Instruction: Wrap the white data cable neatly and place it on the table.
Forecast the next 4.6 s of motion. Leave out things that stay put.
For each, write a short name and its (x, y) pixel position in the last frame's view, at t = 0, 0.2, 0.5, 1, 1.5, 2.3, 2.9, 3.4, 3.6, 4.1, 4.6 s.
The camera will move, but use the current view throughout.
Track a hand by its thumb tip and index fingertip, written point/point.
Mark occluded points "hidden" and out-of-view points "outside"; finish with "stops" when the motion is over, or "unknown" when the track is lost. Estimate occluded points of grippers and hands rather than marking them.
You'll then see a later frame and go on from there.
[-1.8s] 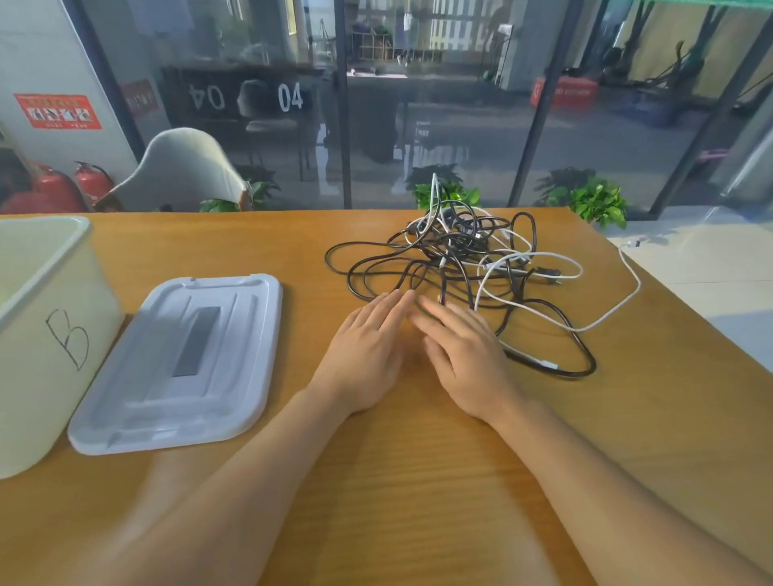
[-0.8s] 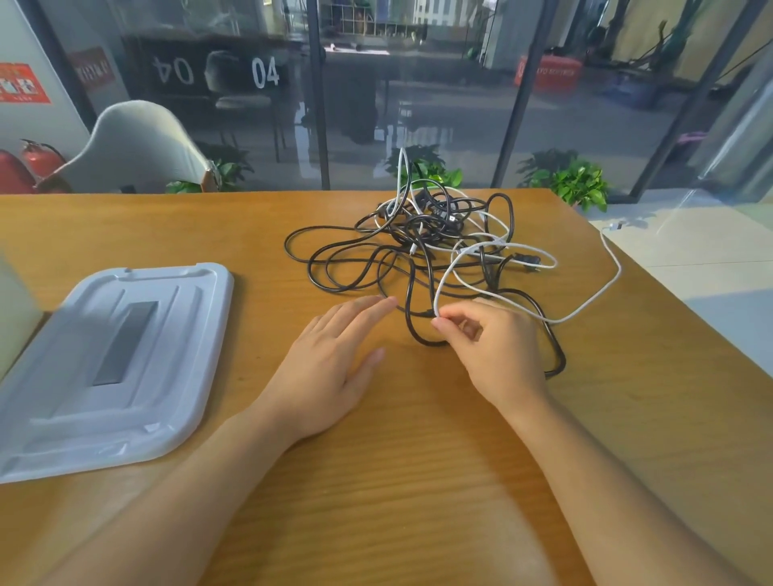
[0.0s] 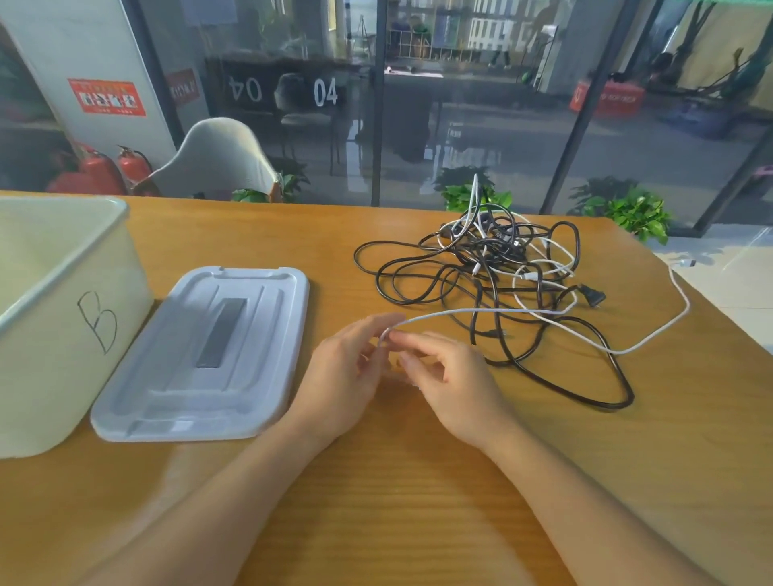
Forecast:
white data cable: (471, 311) (519, 320) (520, 339) (510, 350) (420, 374) (413, 351) (433, 343) (446, 342) (441, 343) (421, 291) (453, 315)
left hand: (380, 349)/(404, 318) (366, 348)/(395, 333) (372, 351)/(383, 344) (392, 342)/(403, 342) (340, 310)/(360, 313) (385, 326)/(391, 346) (366, 308)/(380, 325) (451, 347)/(433, 371) (424, 340)/(411, 365) (377, 306)/(359, 336) (468, 310)/(468, 331)
right hand: (407, 353)/(388, 332) (423, 337)/(418, 313) (391, 368)/(389, 382) (374, 384)/(367, 381) (425, 368)/(424, 383) (416, 353)/(427, 371) (470, 324)/(472, 338) (448, 344)/(454, 356) (476, 329)/(472, 350) (494, 312)/(486, 325) (471, 328)/(468, 339)

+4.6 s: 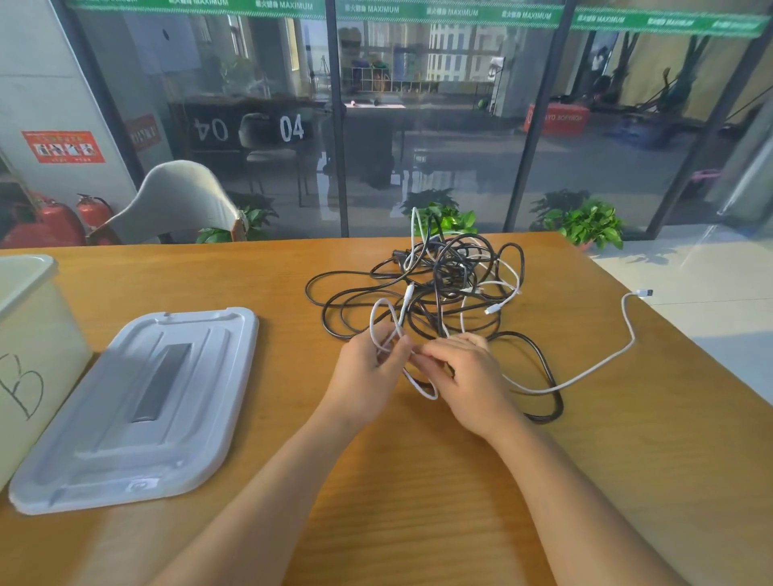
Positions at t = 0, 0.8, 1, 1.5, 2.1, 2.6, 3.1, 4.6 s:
white data cable: (396, 341) (298, 361) (292, 381) (340, 324) (334, 368) (337, 349) (274, 354) (373, 362)
left hand: (407, 336)/(408, 356) (261, 338)/(256, 359) (246, 347)/(234, 371) (298, 343)/(291, 338) (275, 391)/(282, 367) (272, 383)/(285, 367) (258, 369)/(293, 360) (281, 371)/(330, 410)
right hand: (414, 352)/(413, 363) (433, 345)/(427, 348) (428, 343)/(421, 341) (442, 270)/(436, 233) (299, 420)/(289, 375) (300, 407)/(304, 360) (274, 443)/(284, 464) (330, 381)/(349, 397)

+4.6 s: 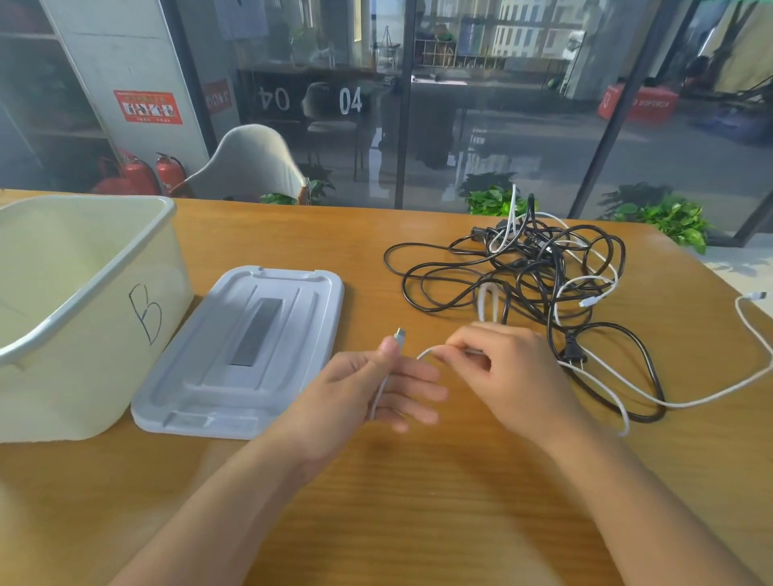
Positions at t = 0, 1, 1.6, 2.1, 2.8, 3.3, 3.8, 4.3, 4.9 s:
white data cable: (483, 332) (537, 385) (561, 367) (539, 367) (376, 379) (381, 375) (425, 377) (401, 360) (387, 359)
left hand: (394, 330)/(436, 376) (378, 321)/(426, 336) (399, 347)/(426, 410) (406, 341)/(440, 378) (373, 312)/(416, 322) (363, 310)/(416, 323) (426, 373)/(453, 420) (388, 332)/(421, 366) (374, 317)/(422, 333)
right hand: (434, 347)/(449, 366) (389, 386)/(396, 413) (416, 398)/(426, 406) (419, 349)/(423, 377) (372, 385)/(377, 431) (377, 398)/(390, 448) (439, 359)/(457, 378) (419, 360)/(401, 387) (383, 411)/(398, 452)

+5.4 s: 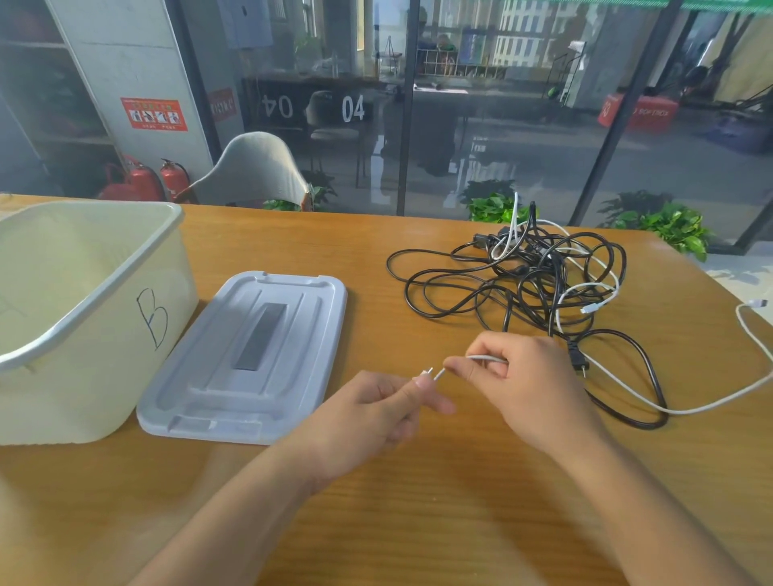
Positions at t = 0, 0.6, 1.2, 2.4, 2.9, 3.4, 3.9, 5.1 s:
white data cable: (432, 377) (374, 367) (380, 361) (386, 377) (393, 373) (389, 365) (390, 371) (394, 373)
left hand: (431, 367)/(455, 411) (369, 319)/(407, 335) (351, 305)/(355, 355) (367, 318)/(377, 371) (376, 329)/(387, 338) (363, 325)/(380, 330) (373, 329)/(397, 325) (373, 332)/(393, 341)
right hand: (447, 362)/(477, 384) (386, 411)/(376, 434) (413, 379)/(413, 379) (390, 385)/(385, 381) (410, 372)/(399, 360) (419, 361)/(404, 356) (408, 374)/(388, 372) (401, 378)/(400, 357)

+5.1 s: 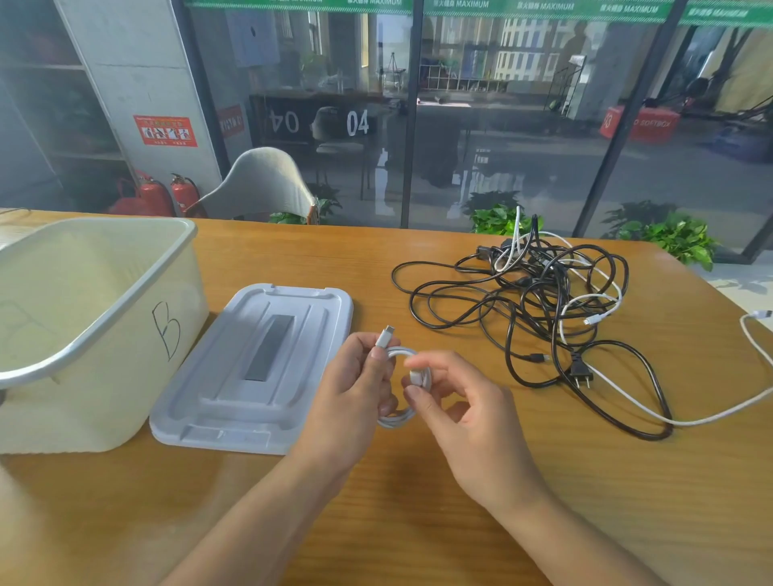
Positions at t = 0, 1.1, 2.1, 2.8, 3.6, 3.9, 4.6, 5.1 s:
white data cable: (400, 384) (409, 399) (430, 389) (415, 397) (416, 399) (406, 387) (410, 362) (383, 311)
left hand: (379, 344)/(398, 352) (391, 352)/(410, 367) (401, 374)/(423, 346) (410, 386)/(414, 357) (404, 376)/(406, 350) (392, 367)/(391, 349) (413, 393)/(398, 333) (387, 335)/(371, 289)
right hand: (407, 389)/(405, 368) (426, 369)/(419, 352) (448, 357)/(449, 340) (434, 374)/(427, 341) (434, 372)/(429, 335) (426, 377)/(440, 323) (429, 360)/(435, 333) (396, 322)/(403, 295)

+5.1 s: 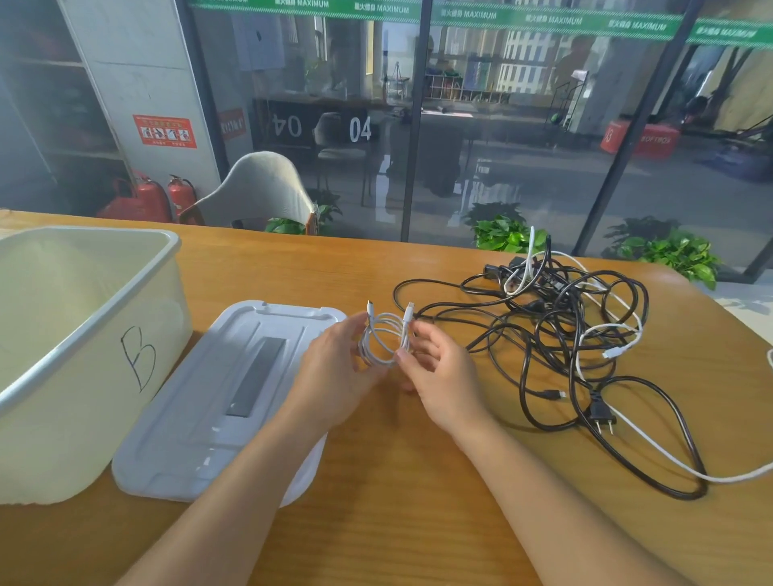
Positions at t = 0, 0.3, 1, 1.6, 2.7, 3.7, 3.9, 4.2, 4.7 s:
white data cable: (385, 338) (393, 352) (428, 413) (424, 412) (433, 414) (448, 405) (429, 408) (428, 399) (433, 402)
left hand: (389, 366)/(372, 313) (377, 338)/(377, 323) (393, 397)/(413, 378) (387, 395)/(413, 374) (404, 397)/(429, 374) (415, 394)/(436, 374) (396, 390)/(414, 371) (388, 380)/(397, 358) (392, 382)/(406, 388)
right hand: (399, 351)/(407, 320) (407, 364)/(410, 335) (459, 393)/(453, 391) (464, 389)/(467, 380) (440, 399)/(443, 386) (482, 373)/(469, 371) (462, 384)/(451, 377) (469, 382)/(459, 372) (473, 385)/(463, 371)

